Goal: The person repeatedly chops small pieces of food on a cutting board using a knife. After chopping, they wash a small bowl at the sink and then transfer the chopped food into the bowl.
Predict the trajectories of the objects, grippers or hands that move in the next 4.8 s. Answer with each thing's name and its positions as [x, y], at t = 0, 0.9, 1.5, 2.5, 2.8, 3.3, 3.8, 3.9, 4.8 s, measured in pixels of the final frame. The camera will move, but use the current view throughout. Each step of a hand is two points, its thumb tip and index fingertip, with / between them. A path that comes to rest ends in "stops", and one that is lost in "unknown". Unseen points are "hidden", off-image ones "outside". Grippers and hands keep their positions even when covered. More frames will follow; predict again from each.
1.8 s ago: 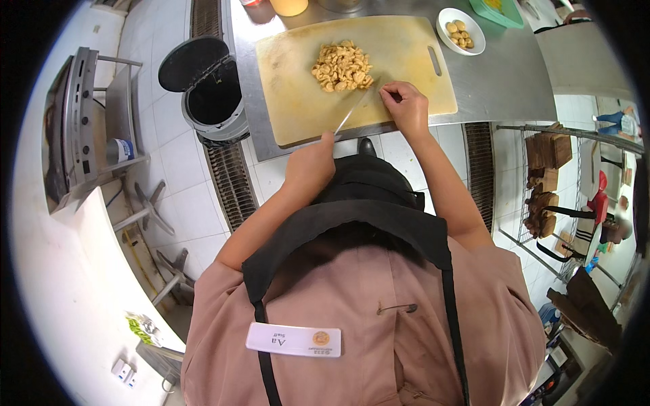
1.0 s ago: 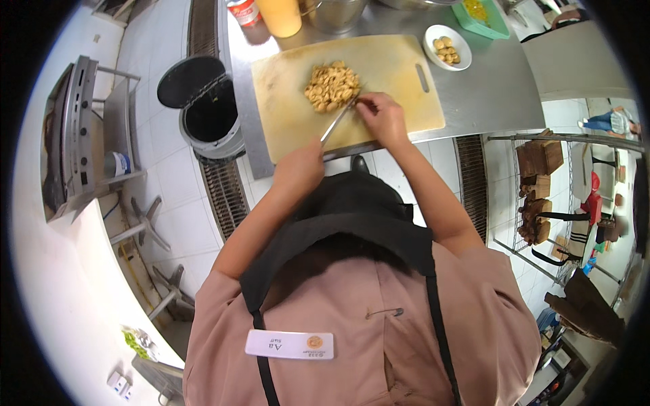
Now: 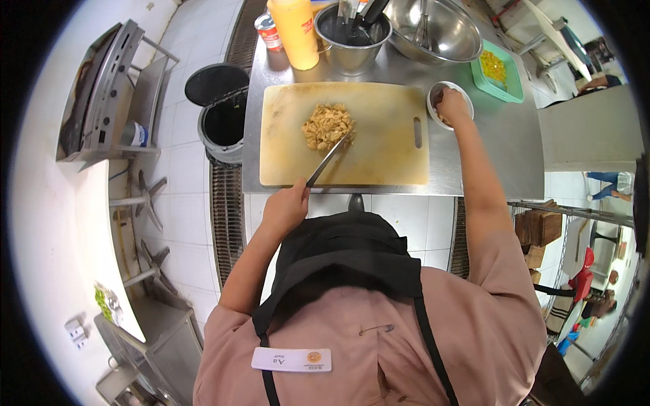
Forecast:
kitchen knife: [322, 166] [326, 181] [328, 168] [332, 178] [330, 180] [331, 180] [335, 179] [331, 175] [325, 178]
small button mushroom: [439, 98] [376, 149] [365, 150] [362, 150] [362, 151] [362, 150] [363, 151] [364, 151] [358, 151]
left hand: [308, 191]/[301, 191] [298, 209]/[298, 203] [306, 197]/[304, 192] [306, 206]/[307, 200] [306, 210]/[304, 204] [306, 210]/[305, 204] [318, 202]/[312, 200] [313, 202]/[307, 199] [299, 209]/[299, 203]
right hand: [440, 105]/[443, 96] [373, 154]/[377, 151] [361, 154]/[366, 150] [364, 153]/[368, 150] [366, 154]/[370, 151] [367, 154]/[372, 152] [370, 156]/[373, 151] [371, 157]/[372, 148] [360, 157]/[362, 151]

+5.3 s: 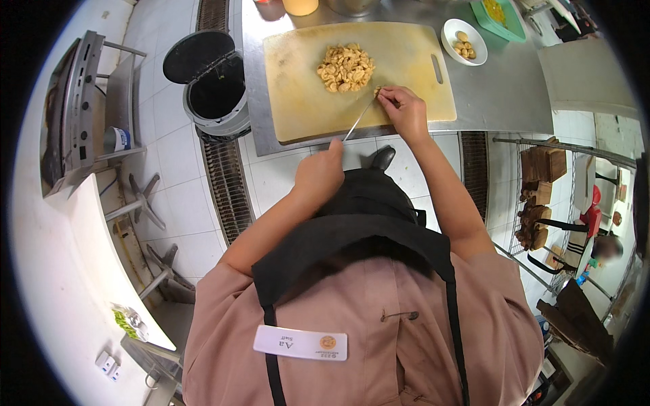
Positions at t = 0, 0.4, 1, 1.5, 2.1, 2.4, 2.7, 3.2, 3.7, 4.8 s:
kitchen knife: [354, 125] [356, 128] [357, 129] [362, 123] [364, 122] [345, 108] [315, 108] [297, 104] [365, 120] [354, 97]
small button mushroom: hidden hidden hidden hidden hidden hidden hidden hidden [455, 39] [395, 91]
left hand: [333, 161]/[332, 153] [332, 167]/[332, 158] [333, 168]/[331, 161] [346, 150]/[340, 148] [349, 151]/[342, 149] [322, 137]/[322, 132] [285, 127]/[297, 104] [279, 141]/[275, 138] [349, 141]/[338, 144] [335, 124]/[325, 125]
right hand: [382, 98]/[384, 93] [384, 99]/[387, 94] [386, 99]/[388, 96] [387, 100]/[389, 96] [387, 99]/[390, 95] [384, 86]/[384, 74] [364, 104]/[342, 87] [375, 89]/[370, 77] [458, 39]/[461, 37] [393, 100]/[394, 88]

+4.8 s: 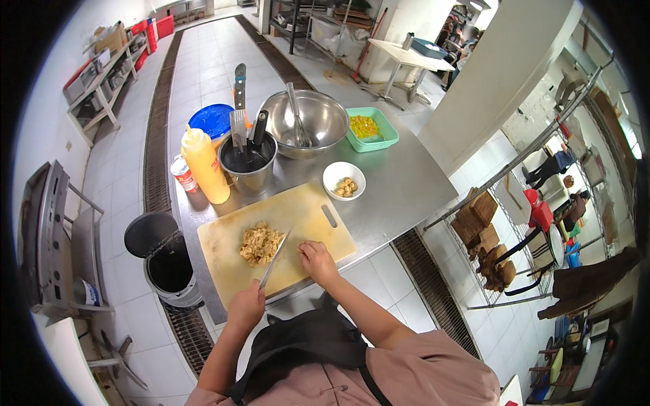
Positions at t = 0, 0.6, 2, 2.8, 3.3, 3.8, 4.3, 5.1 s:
kitchen knife: [271, 266] [277, 279] [289, 283] [291, 282] [280, 281] [282, 286] [286, 281] [291, 290]
left hand: [263, 291]/[257, 292] [268, 310]/[265, 303] [279, 315]/[277, 309] [287, 305]/[281, 306] [275, 309]/[268, 309] [275, 317]/[270, 314] [278, 311]/[277, 305] [285, 322]/[280, 319]

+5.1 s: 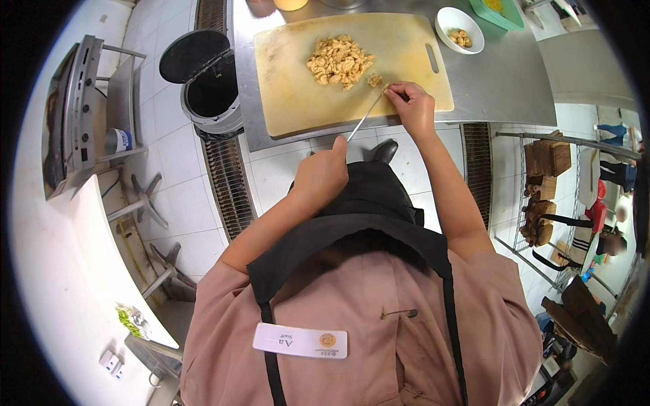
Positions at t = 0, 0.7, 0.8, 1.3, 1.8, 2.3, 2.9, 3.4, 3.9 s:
kitchen knife: [362, 121] [364, 117] [365, 116] [338, 92] [319, 82] [370, 102] [358, 95] [340, 88] [353, 95]
small button mushroom: hidden hidden hidden hidden hidden hidden hidden [389, 52] [388, 78]
left hand: [341, 158]/[335, 153] [340, 153]/[339, 145] [341, 152]/[340, 144] [322, 117]/[316, 115] [306, 115]/[298, 114] [351, 128]/[342, 127] [346, 119]/[336, 118] [324, 116]/[317, 115] [330, 128]/[324, 124]
right hand: [388, 92]/[392, 88] [391, 90]/[393, 86] [391, 90]/[394, 87] [373, 76]/[377, 71] [368, 73]/[370, 66] [459, 33]/[458, 32] [431, 26]/[433, 24] [386, 59]/[388, 55] [386, 77]/[389, 75]

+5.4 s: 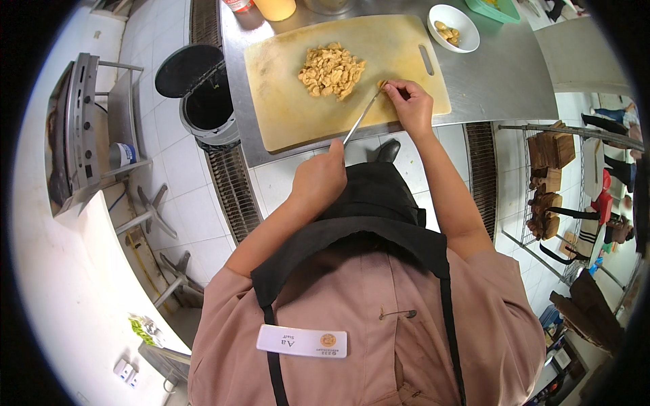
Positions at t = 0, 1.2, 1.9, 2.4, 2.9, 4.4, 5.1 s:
kitchen knife: [357, 123] [349, 113] [349, 120] [353, 114] [356, 114] [330, 105] [352, 112]
left hand: [337, 161]/[333, 157] [336, 148]/[327, 148] [330, 159]/[325, 155] [335, 152]/[333, 144] [341, 149]/[336, 145] [316, 136]/[310, 134] [339, 142]/[332, 141]
right hand: [386, 87]/[391, 85] [391, 87]/[385, 76] [377, 90]/[379, 85] [380, 93]/[383, 88] [383, 96]/[385, 92] [361, 85]/[361, 76] [433, 27]/[434, 22]

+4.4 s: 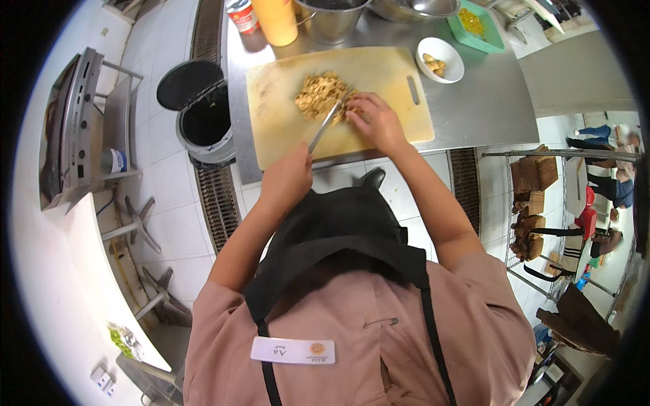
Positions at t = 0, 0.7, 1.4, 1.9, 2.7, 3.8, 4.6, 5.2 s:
kitchen knife: [322, 130] [341, 138] [341, 146] [336, 143] [340, 145] [344, 150] [333, 145] [337, 146]
small button mushroom: hidden [424, 55] [374, 108] [366, 116] stops
left hand: [308, 159]/[302, 157] [329, 166]/[322, 164] [327, 174]/[319, 170] [319, 176]/[315, 173] [320, 180]/[319, 174] [329, 182]/[321, 180] [317, 179]/[311, 176] [317, 183]/[316, 175]
right hand: [352, 112]/[352, 105] [421, 59]/[423, 53] [373, 106]/[373, 101] [370, 116]/[372, 112] [367, 118]/[370, 114] [370, 118]/[373, 116] [363, 123]/[364, 115] [364, 121]/[366, 116]

